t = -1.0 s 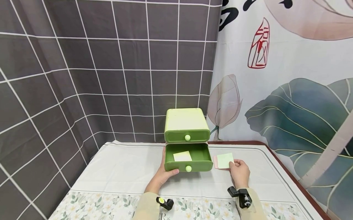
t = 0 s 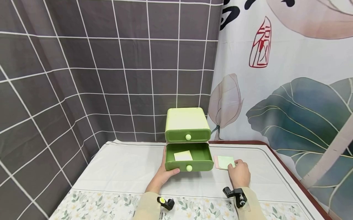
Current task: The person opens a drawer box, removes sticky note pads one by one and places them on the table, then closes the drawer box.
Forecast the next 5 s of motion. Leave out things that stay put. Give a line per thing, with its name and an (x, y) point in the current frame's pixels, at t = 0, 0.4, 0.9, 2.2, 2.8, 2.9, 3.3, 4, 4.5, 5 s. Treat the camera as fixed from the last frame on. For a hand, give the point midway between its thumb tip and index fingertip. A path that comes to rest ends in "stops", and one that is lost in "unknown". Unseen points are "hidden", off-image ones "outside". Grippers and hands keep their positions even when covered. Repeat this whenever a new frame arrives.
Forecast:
yellow sticky note pad: (183, 156) (183, 156) (183, 156) (182, 157) (183, 157) (183, 157) (184, 156) (188, 153) (199, 146) (214, 145)
right hand: (236, 165) (237, 162) (221, 144) (187, 158) (189, 158) (190, 158) (191, 157) (194, 152) (207, 148) (222, 148)

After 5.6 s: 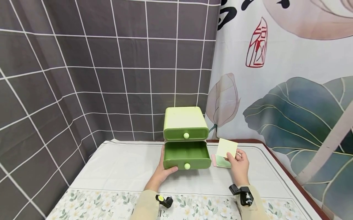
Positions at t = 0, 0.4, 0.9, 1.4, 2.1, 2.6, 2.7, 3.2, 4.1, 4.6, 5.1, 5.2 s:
yellow sticky note pad: (227, 149) (227, 154) (227, 156) (225, 160) stops
green drawer with round knob: (187, 161) (187, 161) (187, 161) (187, 161) (187, 161) (187, 161) (187, 161) (187, 161) (187, 158) (186, 155) stops
right hand: (233, 152) (235, 156) (234, 159) (234, 161) (235, 163) (228, 152) (225, 152) (211, 154) (210, 153) (206, 154) stops

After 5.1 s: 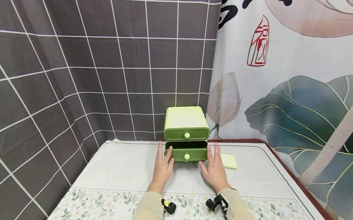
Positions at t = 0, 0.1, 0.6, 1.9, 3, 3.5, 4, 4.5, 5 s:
green drawer with round knob: (187, 154) (187, 153) (187, 152) (187, 148) stops
right hand: (207, 155) (207, 155) (205, 156) (205, 157) (210, 154) (191, 160) (186, 161) (186, 164) (186, 167)

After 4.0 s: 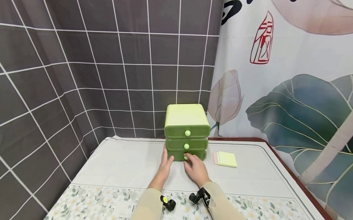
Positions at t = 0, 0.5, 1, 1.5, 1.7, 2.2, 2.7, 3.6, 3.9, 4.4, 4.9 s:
green drawer with round knob: (186, 156) (186, 158) (187, 162) (187, 165) (187, 166) (187, 169) stops
right hand: (186, 159) (186, 162) (187, 165) (187, 169) (187, 170) (187, 173) (188, 175) (190, 157) (190, 160) (192, 165) (194, 164)

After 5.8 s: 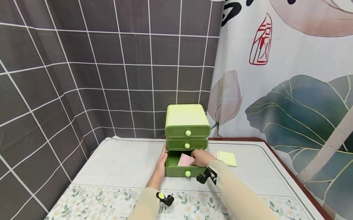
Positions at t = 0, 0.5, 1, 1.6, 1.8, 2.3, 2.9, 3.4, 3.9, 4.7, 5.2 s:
pink sticky note pad: (186, 161) (189, 159) (193, 155) (204, 152) (212, 150) (226, 149) (229, 154) (229, 156) stops
right hand: (193, 165) (195, 159) (201, 157) (213, 155) (220, 154) (234, 154) (236, 157) (237, 160) (238, 161) (217, 154) (207, 158)

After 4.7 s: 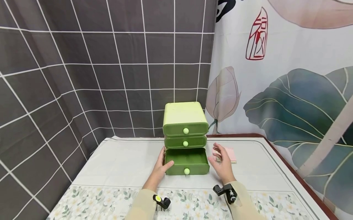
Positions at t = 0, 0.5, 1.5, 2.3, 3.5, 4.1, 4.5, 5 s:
green drawer with round knob: (187, 168) (187, 168) (187, 164) (186, 161) (186, 157) (186, 156) stops
right hand: (215, 151) (206, 156) (204, 153) (205, 153) (207, 151) stops

